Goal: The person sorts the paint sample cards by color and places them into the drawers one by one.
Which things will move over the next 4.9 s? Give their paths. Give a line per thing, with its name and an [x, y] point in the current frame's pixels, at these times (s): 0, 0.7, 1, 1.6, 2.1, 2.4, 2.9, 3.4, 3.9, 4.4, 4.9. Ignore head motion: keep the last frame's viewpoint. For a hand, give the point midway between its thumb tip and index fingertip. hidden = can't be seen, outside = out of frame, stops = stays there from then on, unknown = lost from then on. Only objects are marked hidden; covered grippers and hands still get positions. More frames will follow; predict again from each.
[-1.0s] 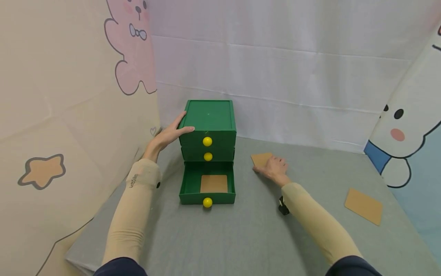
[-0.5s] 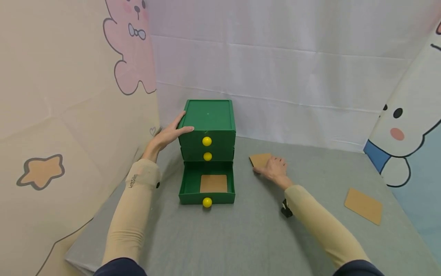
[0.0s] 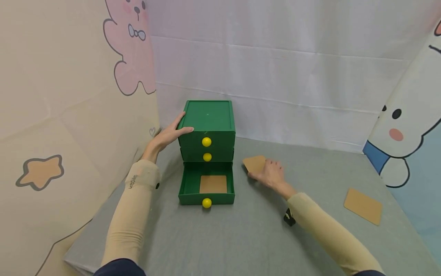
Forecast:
tan paint sample card: [256, 165] [246, 169] [242, 172] [226, 177] [217, 177] [216, 177] [218, 182] stops
right hand: [257, 168] [248, 172] [244, 174] [229, 179] [220, 179] [218, 178] [227, 172] [302, 172] [353, 197] [357, 201] [356, 203]

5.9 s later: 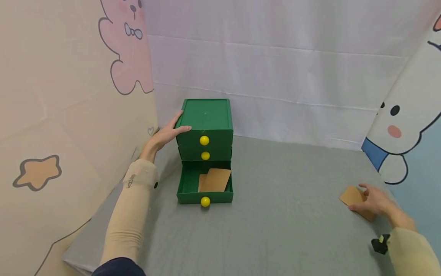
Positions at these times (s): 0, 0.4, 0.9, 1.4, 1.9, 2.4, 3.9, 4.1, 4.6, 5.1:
tan paint sample card: [358, 203] [354, 201] [340, 191] [311, 179] [289, 174] [271, 169] [222, 171] [217, 173] [211, 176] [213, 182]
right hand: [354, 195] [351, 193] [336, 185] [308, 174] [285, 170] [267, 167] [219, 171] [214, 173] [208, 174] [213, 181]

